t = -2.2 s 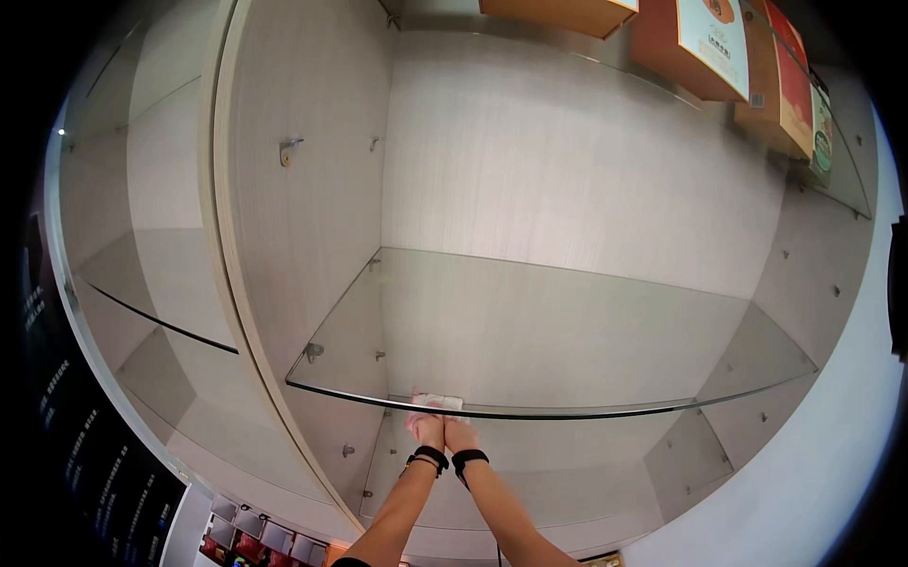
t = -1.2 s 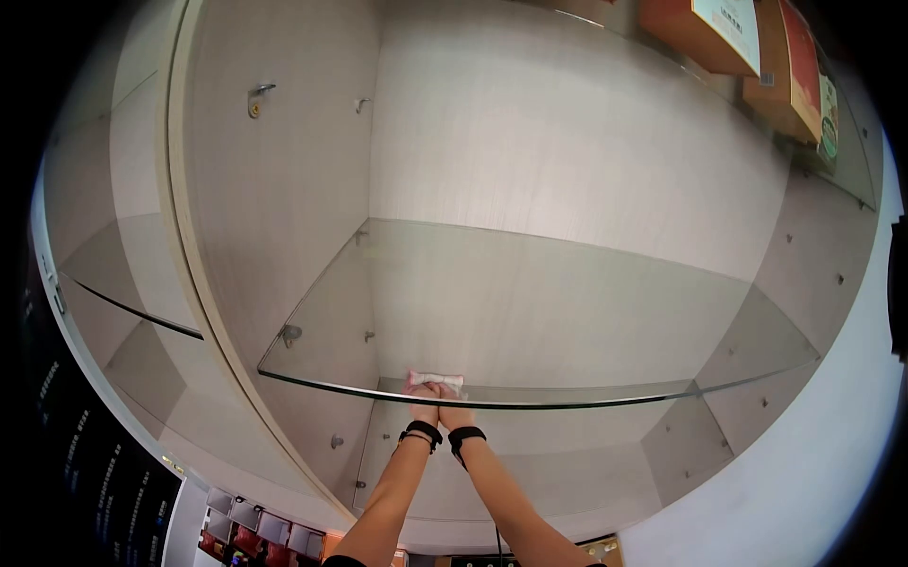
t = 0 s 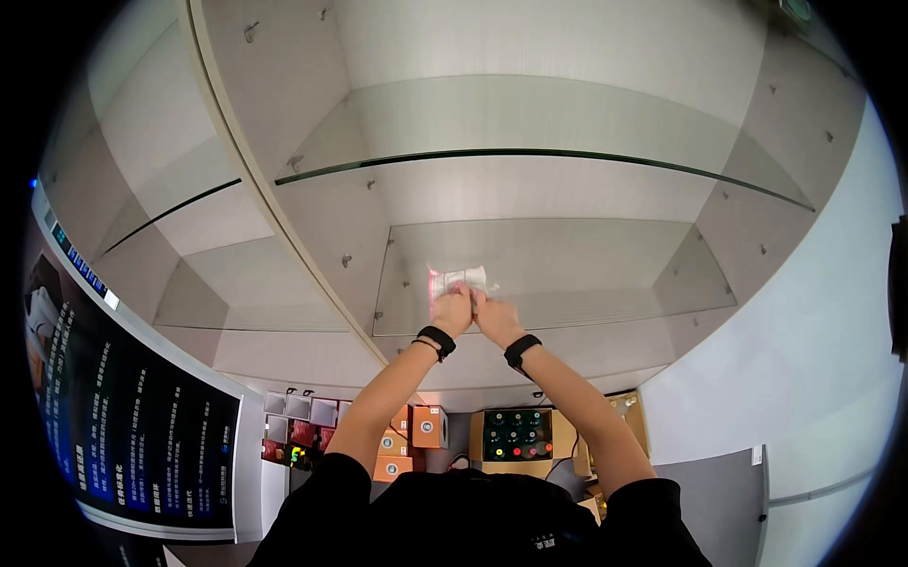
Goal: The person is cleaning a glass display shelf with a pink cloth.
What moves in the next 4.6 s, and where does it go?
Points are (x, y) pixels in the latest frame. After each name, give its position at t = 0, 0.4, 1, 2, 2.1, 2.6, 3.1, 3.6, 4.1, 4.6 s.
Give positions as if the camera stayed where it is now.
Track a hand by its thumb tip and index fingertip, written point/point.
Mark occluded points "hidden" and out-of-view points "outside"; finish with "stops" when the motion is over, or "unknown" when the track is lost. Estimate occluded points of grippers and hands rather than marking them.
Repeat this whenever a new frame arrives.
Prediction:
pink and white cloth: (455, 285) (463, 279) (469, 282) (466, 274) (466, 275) (466, 275) (466, 271) (465, 267) (464, 273) (464, 265)
left hand: (465, 303)/(460, 292) (473, 297)/(471, 290) (475, 305)/(473, 297) (474, 292)/(471, 287) (474, 292)/(470, 287) (473, 290)/(471, 284) (475, 290)/(471, 283) (473, 285)/(470, 279) (475, 292)/(472, 287) (475, 283)/(472, 276)
right hand: (476, 309)/(484, 295) (483, 301)/(485, 290) (486, 312)/(485, 294) (488, 297)/(487, 286) (490, 299)/(488, 285) (485, 295)/(487, 284) (488, 294)/(489, 283) (484, 284)/(486, 277) (489, 294)/(487, 281) (483, 279)/(487, 274)

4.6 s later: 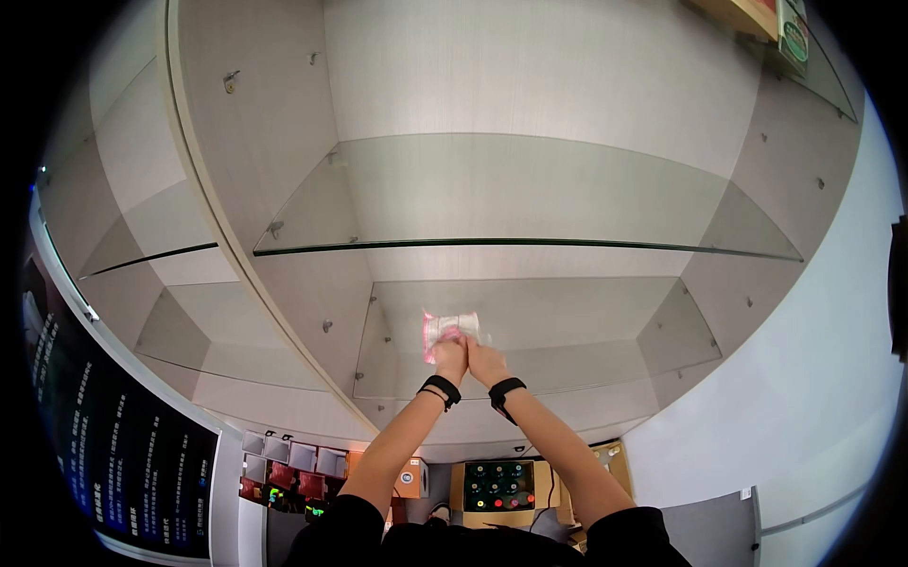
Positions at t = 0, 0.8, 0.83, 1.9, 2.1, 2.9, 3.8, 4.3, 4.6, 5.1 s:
pink and white cloth: (450, 330) (451, 324) (450, 323) (450, 311) (451, 310) (450, 315) (456, 290) (460, 284) (462, 281) (461, 277)
left hand: (460, 347)/(458, 340) (460, 338)/(457, 334) (460, 338)/(457, 334) (458, 329)/(455, 323) (458, 326)/(456, 319) (460, 333)/(458, 330) (464, 301)/(462, 302) (469, 283)/(463, 293) (465, 290)/(467, 283) (471, 278)/(463, 287)
right hand: (469, 346)/(472, 340) (471, 341)/(474, 336) (471, 341)/(474, 335) (469, 327)/(474, 324) (467, 325)/(472, 318) (467, 327)/(473, 328) (472, 303)/(477, 301) (475, 288)/(480, 290) (473, 280)/(479, 287) (475, 274)/(480, 280)

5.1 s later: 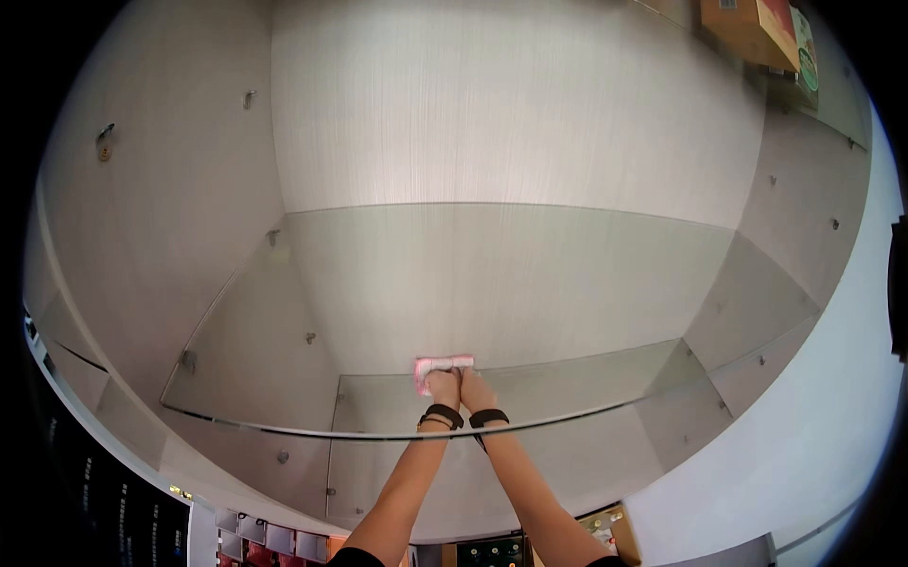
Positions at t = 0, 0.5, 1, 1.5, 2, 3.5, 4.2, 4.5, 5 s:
pink and white cloth: (443, 369) (451, 410) (459, 463) (460, 471) (465, 451) stops
left hand: (453, 368)/(445, 378) (459, 420)/(456, 418) (471, 474)/(466, 461) (474, 490)/(468, 478) (473, 467)/(469, 456) (474, 471)/(469, 465) stops
right hand: (459, 368)/(465, 373) (473, 427)/(477, 426) (486, 486)/(492, 478) (489, 495)/(495, 486) (492, 470)/(497, 466) (490, 477)/(496, 472) (488, 482)/(496, 478) (489, 474)/(496, 468) (489, 475)/(495, 470)

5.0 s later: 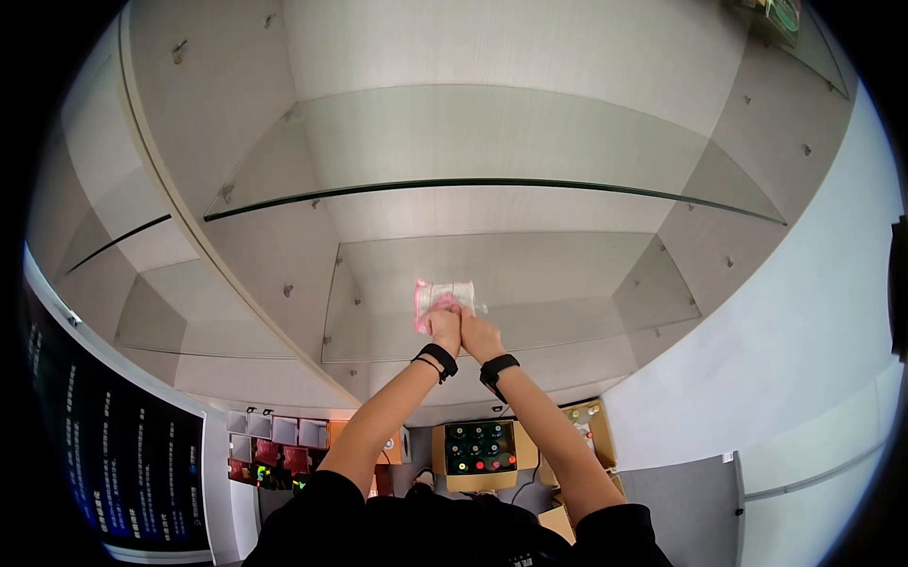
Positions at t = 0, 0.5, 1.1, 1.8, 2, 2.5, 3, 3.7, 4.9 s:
pink and white cloth: (443, 299) (444, 294) (444, 291) (445, 279) (445, 275) (445, 282) (448, 270) (449, 275) (454, 249)
left hand: (451, 323)/(448, 312) (451, 313)/(448, 305) (451, 308)/(448, 301) (452, 295)/(451, 288) (449, 290)/(449, 282) (450, 302)/(449, 292) (453, 285)/(452, 280) (457, 289)/(456, 286) (458, 261)/(458, 263)
right hand: (462, 317)/(468, 314) (463, 308)/(470, 309) (462, 303)/(469, 304) (463, 292)/(469, 292) (461, 286)/(468, 288) (461, 296)/(469, 295) (463, 283)/(470, 283) (467, 291)/(474, 289) (471, 260)/(478, 262)

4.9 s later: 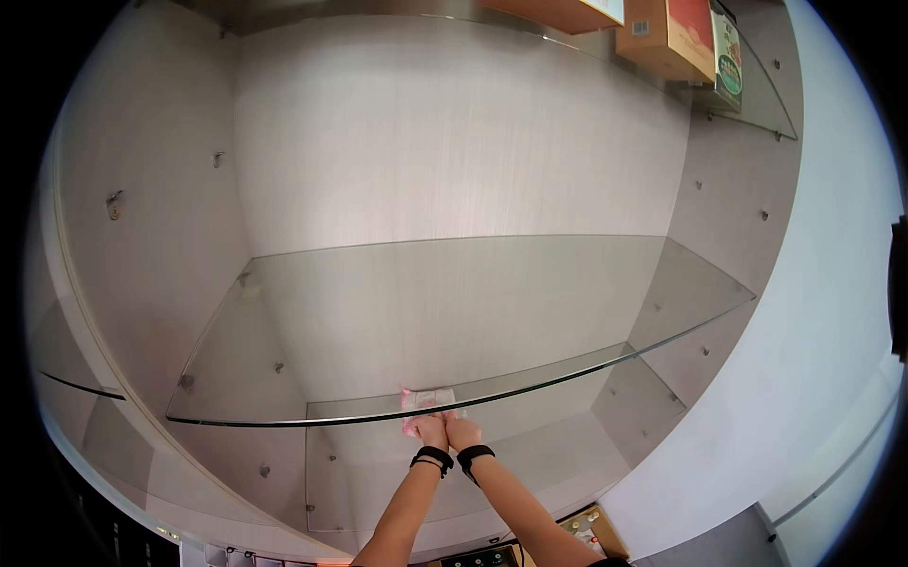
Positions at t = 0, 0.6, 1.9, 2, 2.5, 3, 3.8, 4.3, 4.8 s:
pink and white cloth: (427, 405) (430, 418) (454, 434) (454, 443) (447, 434) (443, 419) (437, 397) (450, 412) (456, 429)
left hand: (433, 416)/(433, 418) (436, 428)/(434, 430) (459, 447)/(458, 445) (458, 458)/(455, 448) (455, 457)/(450, 441) (452, 432)/(449, 424) (443, 402)/(441, 402) (455, 419)/(452, 416) (465, 436)/(460, 430)
right hand: (447, 417)/(454, 417) (449, 429)/(455, 431) (474, 448)/(478, 445) (476, 456)/(480, 453) (472, 447)/(475, 442) (466, 425)/(472, 424) (458, 400)/(462, 397) (472, 419)/(474, 417) (483, 437)/(485, 434)

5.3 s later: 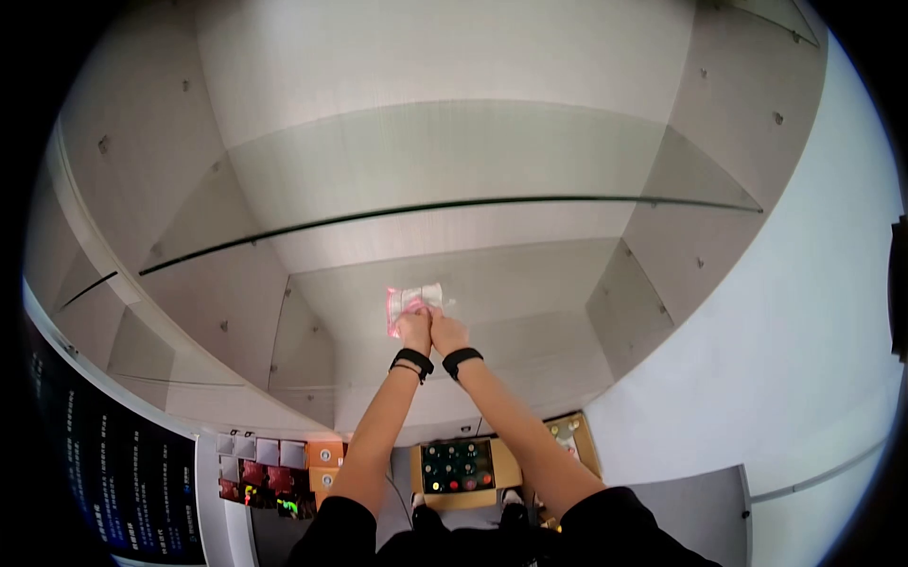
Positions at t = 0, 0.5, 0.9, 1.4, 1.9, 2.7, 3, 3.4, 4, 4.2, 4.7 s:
pink and white cloth: (413, 305) (411, 312) (412, 313) (412, 320) (418, 332) (444, 335) (447, 336) (449, 324) (448, 326) (447, 314) (449, 302)
left hand: (422, 321)/(418, 314) (424, 328)/(421, 324) (425, 325)/(420, 321) (427, 335)/(421, 328) (430, 351)/(428, 342) (459, 358)/(457, 350) (456, 357)/(451, 352) (463, 339)/(460, 337) (465, 348)/(459, 341) (462, 336)/(457, 326) (456, 321)/(454, 311)
right hand: (433, 314)/(439, 313) (435, 321)/(441, 319) (434, 321)/(440, 320) (438, 331)/(442, 329) (443, 354)/(444, 344) (468, 358)/(468, 346) (469, 363)/(470, 348) (471, 345)/(471, 332) (473, 348)/(475, 334) (470, 326)/(473, 321) (471, 315)/(473, 311)

